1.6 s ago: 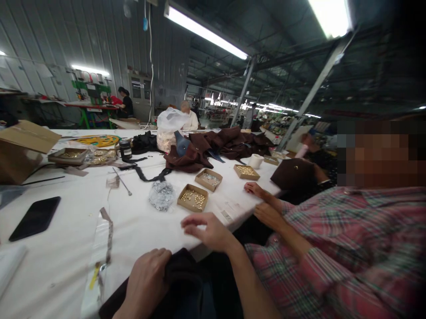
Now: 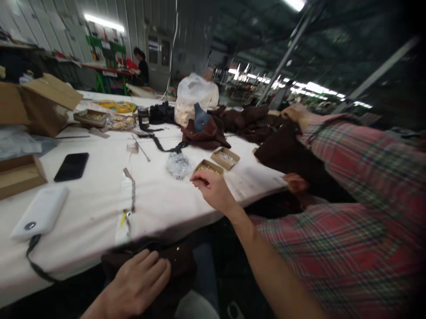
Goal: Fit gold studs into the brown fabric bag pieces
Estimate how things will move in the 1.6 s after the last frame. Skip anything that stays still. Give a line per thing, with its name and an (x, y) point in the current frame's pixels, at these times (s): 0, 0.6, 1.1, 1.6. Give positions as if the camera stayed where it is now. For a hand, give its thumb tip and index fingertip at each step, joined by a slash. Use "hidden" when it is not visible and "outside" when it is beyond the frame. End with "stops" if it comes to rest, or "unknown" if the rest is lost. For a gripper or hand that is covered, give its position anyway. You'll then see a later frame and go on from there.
brown fabric bag piece: (170, 270) (164, 291) (168, 299) (170, 303)
left hand: (163, 281)/(172, 271) (162, 282)/(171, 271) (167, 283)/(170, 269) (165, 271)/(169, 265)
right hand: (195, 182)/(190, 182) (181, 259)/(168, 263) (184, 263)/(172, 269) (185, 254)/(171, 259)

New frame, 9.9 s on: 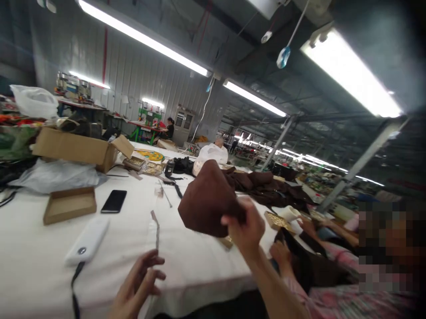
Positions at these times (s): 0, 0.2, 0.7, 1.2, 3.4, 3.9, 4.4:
brown fabric bag piece with blue lining: (208, 202) (165, 275) (169, 272) (188, 267) (196, 252) (199, 253) (193, 248)
left hand: (150, 265)/(157, 254) (144, 282)/(145, 269) (147, 274)/(144, 258) (180, 247)/(171, 235) (175, 247)/(172, 266) (175, 246)/(173, 268) (179, 245)/(176, 267)
right hand: (223, 212)/(231, 203) outside (182, 279)/(185, 256) (187, 278)/(181, 270) unknown

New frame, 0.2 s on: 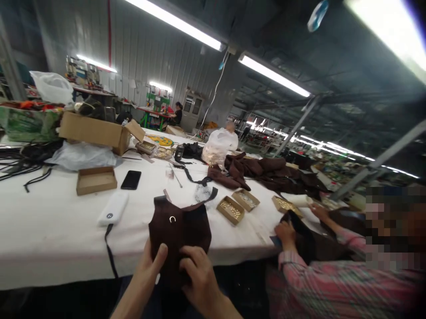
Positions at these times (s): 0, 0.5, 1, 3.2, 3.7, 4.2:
brown fabric bag piece with blue lining: (180, 235) (183, 234) (199, 229) (206, 219) (209, 219) (203, 218)
left hand: (163, 237)/(162, 231) (165, 233)/(161, 222) (192, 213)/(184, 205) (188, 213)/(186, 229) (188, 213)/(186, 230) (191, 212)/(189, 229)
right hand: (179, 274)/(180, 267) (194, 240)/(196, 224) (199, 237)/(193, 231) unknown

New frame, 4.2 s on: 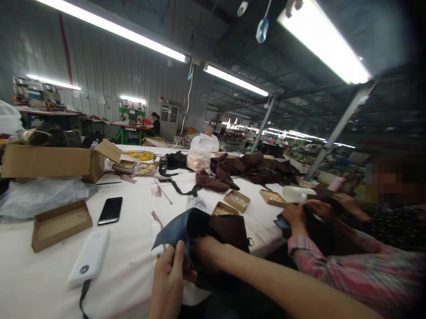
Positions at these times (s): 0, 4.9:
brown fabric bag piece with blue lining: (200, 239) (187, 234)
right hand: (198, 265)/(189, 253) (190, 270)/(206, 246)

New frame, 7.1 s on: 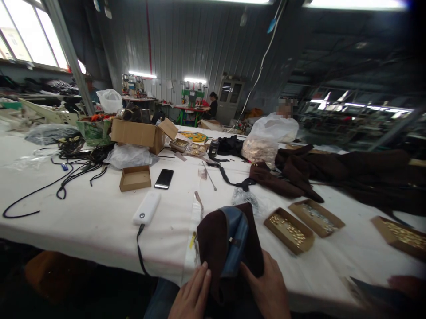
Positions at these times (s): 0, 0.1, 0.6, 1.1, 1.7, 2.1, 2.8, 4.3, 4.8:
brown fabric bag piece with blue lining: (229, 250) (229, 249) (229, 249) (229, 248) (229, 250) (229, 248) (229, 245) (228, 228) (228, 240)
left hand: (215, 314)/(208, 274) (215, 313)/(208, 275) (215, 312)/(208, 274) (216, 312)/(208, 273) (213, 312)/(209, 274) (207, 303)/(209, 274) (191, 290)/(210, 274) unknown
right hand: (240, 259)/(252, 249) (240, 258)/(252, 249) (240, 259)/(252, 249) (240, 258)/(252, 250) (240, 259)/(252, 250) (240, 259)/(252, 249) (241, 258)/(251, 249) (226, 260)/(249, 252) (235, 258)/(253, 249)

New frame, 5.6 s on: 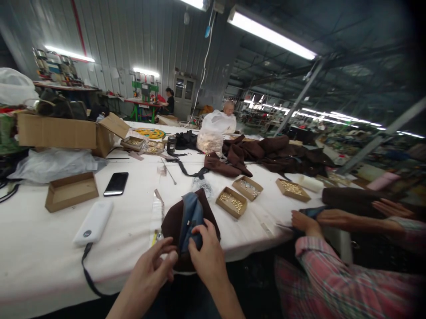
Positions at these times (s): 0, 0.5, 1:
left hand: (176, 248)/(174, 238) (191, 232)/(185, 240) (165, 234)/(164, 250)
right hand: (195, 237)/(193, 232) (206, 232)/(209, 219) (240, 240)/(226, 224)

